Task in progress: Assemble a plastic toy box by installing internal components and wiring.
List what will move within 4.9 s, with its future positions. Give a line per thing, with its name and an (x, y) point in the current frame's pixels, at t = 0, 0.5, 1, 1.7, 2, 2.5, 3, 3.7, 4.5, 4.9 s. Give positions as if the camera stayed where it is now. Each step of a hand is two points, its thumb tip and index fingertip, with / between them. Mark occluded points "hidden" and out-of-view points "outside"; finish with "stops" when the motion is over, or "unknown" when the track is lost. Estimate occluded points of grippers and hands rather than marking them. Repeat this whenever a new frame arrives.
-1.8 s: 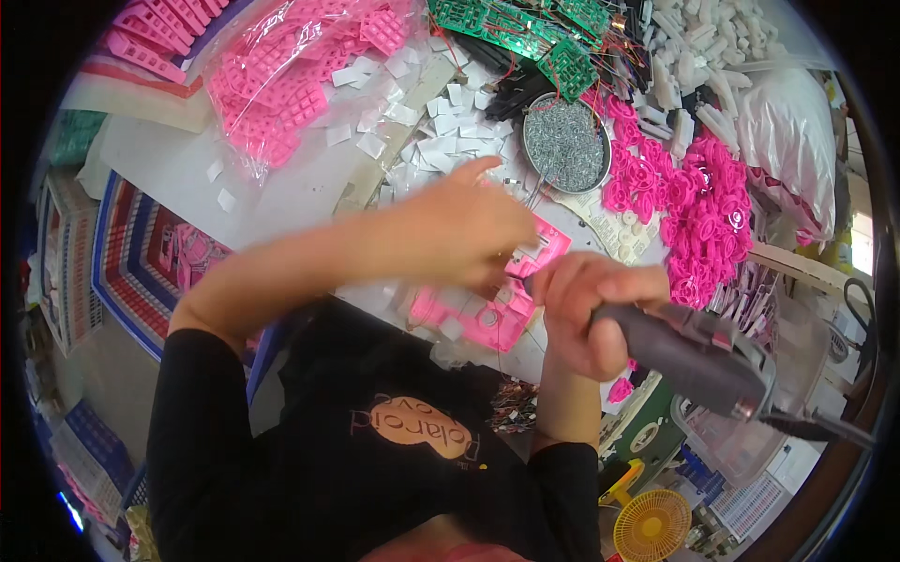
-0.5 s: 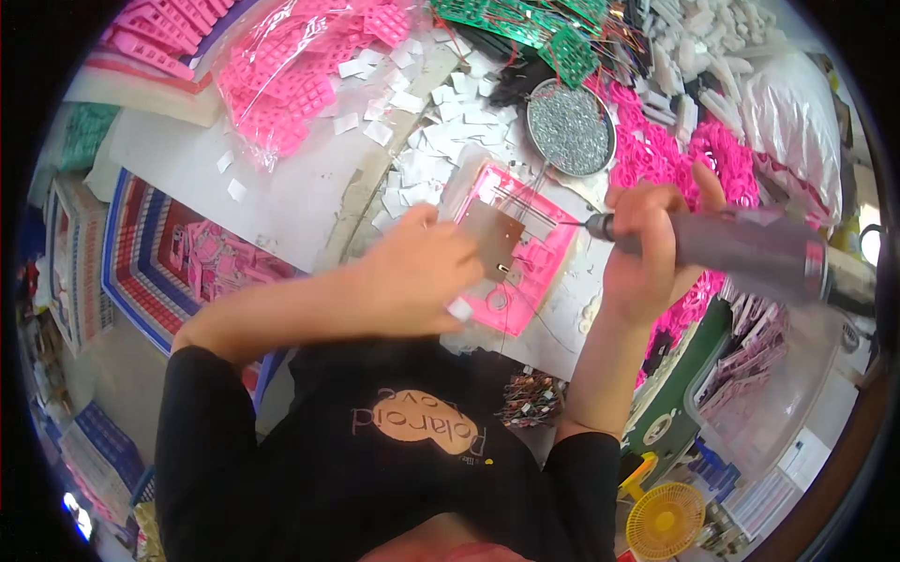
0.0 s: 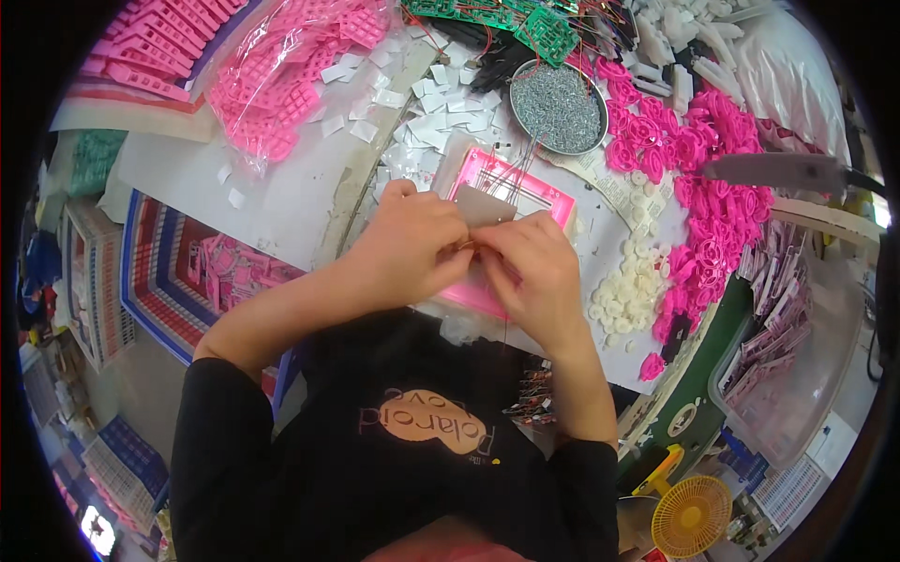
small orange wired component: (468, 246) (471, 249) (472, 251) (470, 255) (473, 258) (459, 259) (456, 260) (452, 262) (466, 258) hidden
left hand: (456, 257)/(455, 251) (457, 259)/(461, 252) (452, 255)/(459, 250) (448, 257)/(448, 254) (457, 262)/(459, 258) (461, 256)/(461, 254) (448, 270)/(461, 257) (415, 309)/(429, 300) (446, 241)/(451, 237) (451, 242)/(454, 236)
right hand: (484, 257)/(480, 229) (482, 252)/(490, 240) (479, 257)/(483, 253) (483, 256)/(486, 247) (476, 273)/(484, 255) (467, 287)/(472, 272) (463, 287)/(459, 270) (468, 302)/(461, 270) (466, 296)/(456, 258) (460, 307)/(445, 261)

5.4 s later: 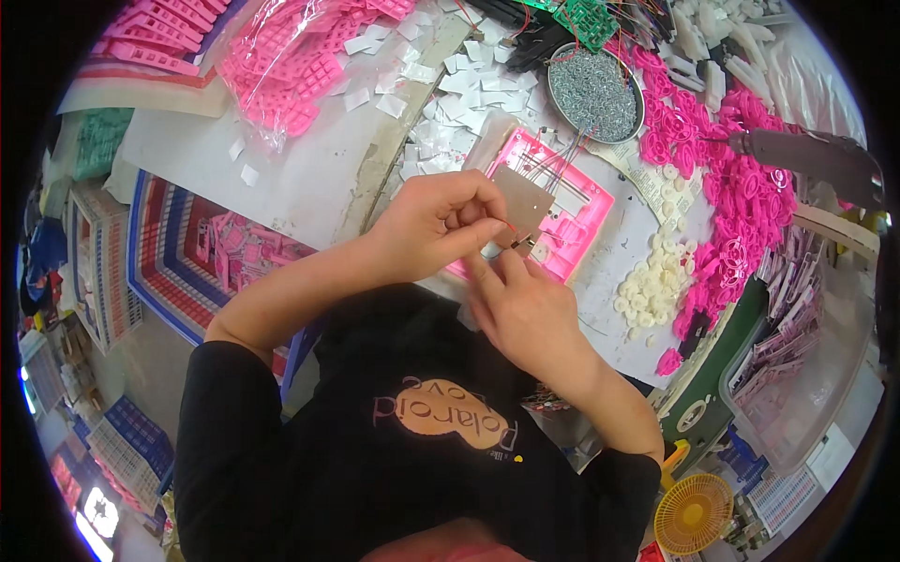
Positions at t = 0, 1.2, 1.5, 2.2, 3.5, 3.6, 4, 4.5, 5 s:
left hand: (489, 230)/(495, 222) (470, 304)/(488, 290) (473, 300)/(488, 291) (472, 301)/(482, 292) (499, 291)/(526, 279) (505, 273)/(528, 258) (542, 163)/(541, 153) (540, 176)/(547, 168) (530, 181)/(525, 177)
right hand: (480, 298)/(471, 247) (524, 313)/(534, 307) (528, 310)/(540, 304) (532, 310)/(545, 308) (546, 170)/(561, 179) (548, 172)/(561, 182) (516, 220)/(516, 204) (580, 192)/(586, 167) (563, 210)/(568, 206)

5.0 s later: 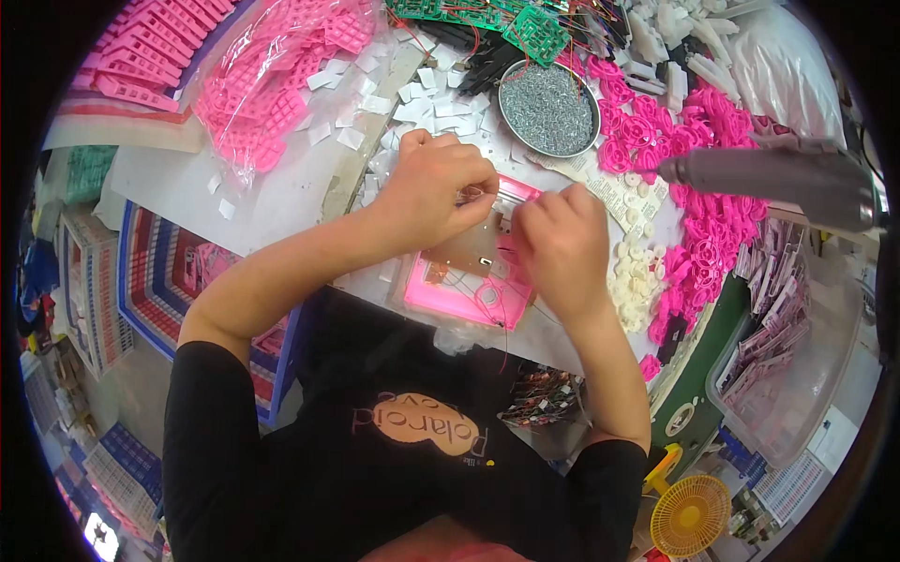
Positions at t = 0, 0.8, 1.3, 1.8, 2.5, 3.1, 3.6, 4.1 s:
left hand: (486, 201)/(480, 197) (498, 223)/(501, 217) (500, 216)/(501, 206) (493, 203)/(490, 198) (487, 199)/(489, 196) (484, 147)/(483, 133) (489, 199)/(488, 185) (479, 213)/(478, 201)
right hand: (521, 226)/(524, 222) (506, 263)/(511, 256) (525, 251)/(529, 243) (512, 231)/(517, 225) (524, 255)/(512, 236) (517, 253)/(512, 226) (519, 252)/(513, 230) (500, 214)/(508, 205)

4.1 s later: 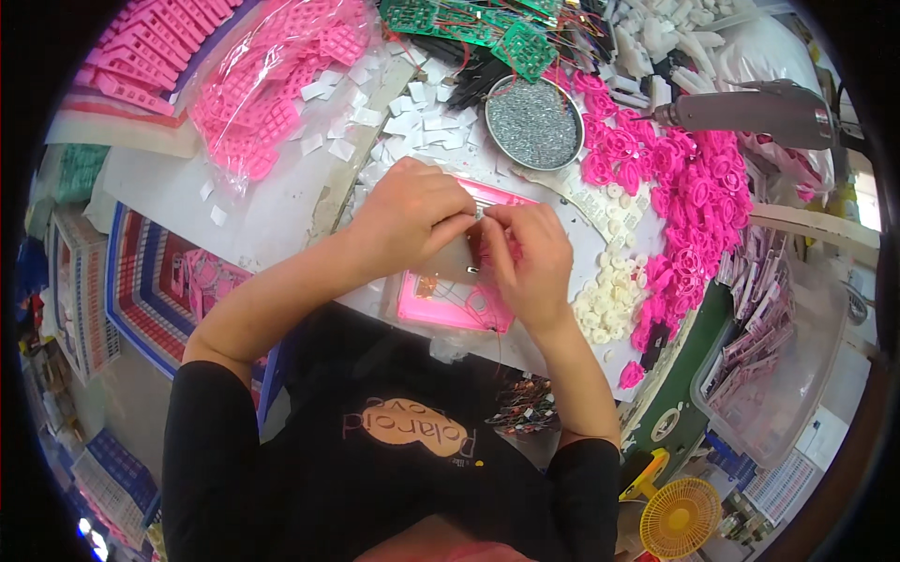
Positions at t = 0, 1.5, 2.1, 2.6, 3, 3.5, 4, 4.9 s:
grey and black plastic module: hidden (491, 271) (474, 261) (476, 225) (468, 245) (461, 253) (465, 250) (469, 250)
left hand: (465, 225)/(465, 213) (445, 223)/(445, 215) (444, 221)/(446, 213) (447, 217)/(450, 209) (451, 226)/(447, 214) (452, 237)/(446, 226) (467, 227)/(459, 220) (471, 187)/(466, 170)
right hand: (486, 226)/(494, 217) (524, 257)/(536, 238) (513, 251)/(505, 244) (499, 257)/(504, 205) (486, 266)/(486, 221) (483, 272)/(476, 240) (486, 279)/(482, 239) (604, 268)/(651, 237)

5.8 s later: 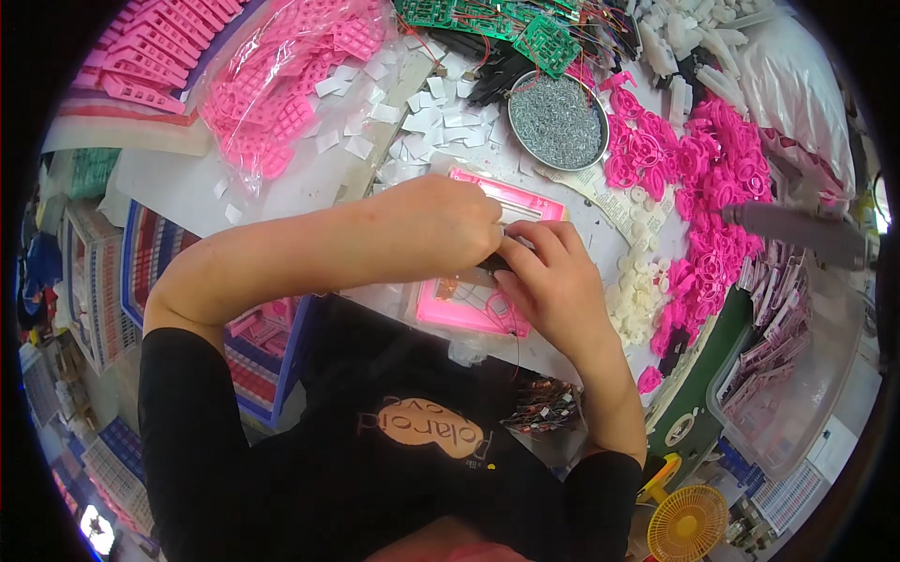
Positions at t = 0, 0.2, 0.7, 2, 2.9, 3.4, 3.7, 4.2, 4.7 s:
grey electric screwdriver: (799, 229) (799, 229) (799, 229) (748, 203) (693, 368) (684, 326) (688, 329) (670, 317) (644, 327)
grey and black plastic module: (492, 259) (486, 256) (490, 256) (495, 252) (504, 256) (509, 256) (513, 256) (508, 255) (504, 254)
left hand: (469, 250)/(474, 238) (481, 233)/(475, 221) (483, 233)/(477, 221) (573, 146)/(560, 135) (487, 271)/(498, 234) (470, 269)/(484, 239) (472, 274)/(494, 236) (477, 277)/(496, 233) (474, 272)/(490, 239)
right hand: (507, 276)/(501, 243) (510, 278)/(501, 242) (520, 288)/(514, 243) (700, 190)/(714, 143) (584, 332)/(628, 285) (567, 280)/(603, 223) (574, 282)/(609, 227) (542, 265)/(576, 223) (491, 259)/(513, 240)

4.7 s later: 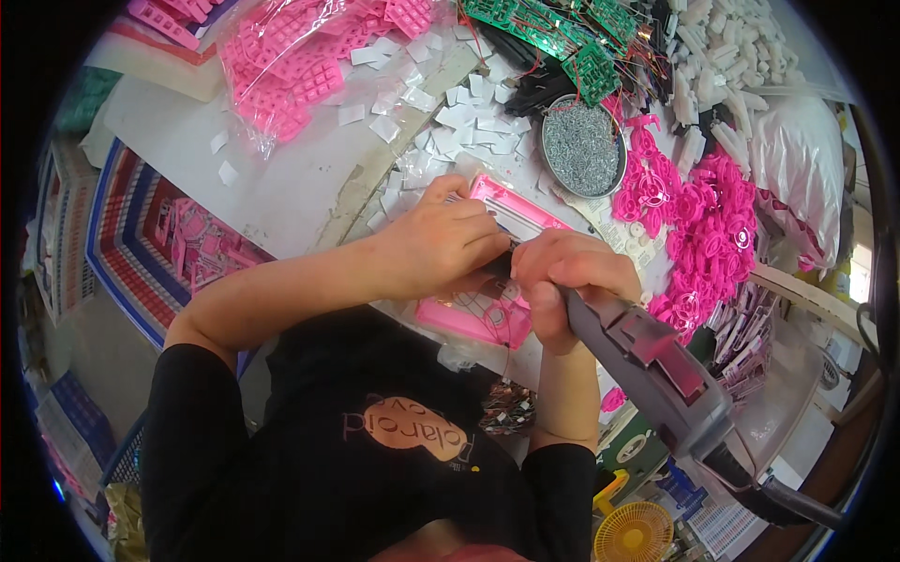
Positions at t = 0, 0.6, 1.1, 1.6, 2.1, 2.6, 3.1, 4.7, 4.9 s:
grey electric screwdriver: (640, 358) (764, 236) (764, 236) (764, 236) (750, 291) (761, 270) (737, 316) (710, 389) (715, 324)
grey and black plastic module: (499, 263) (525, 242) (522, 217) (511, 213) (512, 211) (512, 211) (512, 211) (512, 211) (518, 222)
left hand: (476, 278)/(502, 251) (484, 266)/(499, 199) (477, 271)/(510, 218) (476, 263)/(506, 222) (553, 157)/(552, 158) (573, 150)/(566, 149) (555, 253)/(546, 238) (525, 283)/(532, 273) (524, 247)/(536, 219)
right hand: (523, 279)/(555, 267) (536, 277)/(548, 236) (544, 234)/(563, 206) (548, 252)/(554, 215) (752, 351)/(760, 191) (703, 237)/(730, 198) (691, 288)/(730, 241) (653, 366)/(694, 325) (655, 274)/(689, 247)

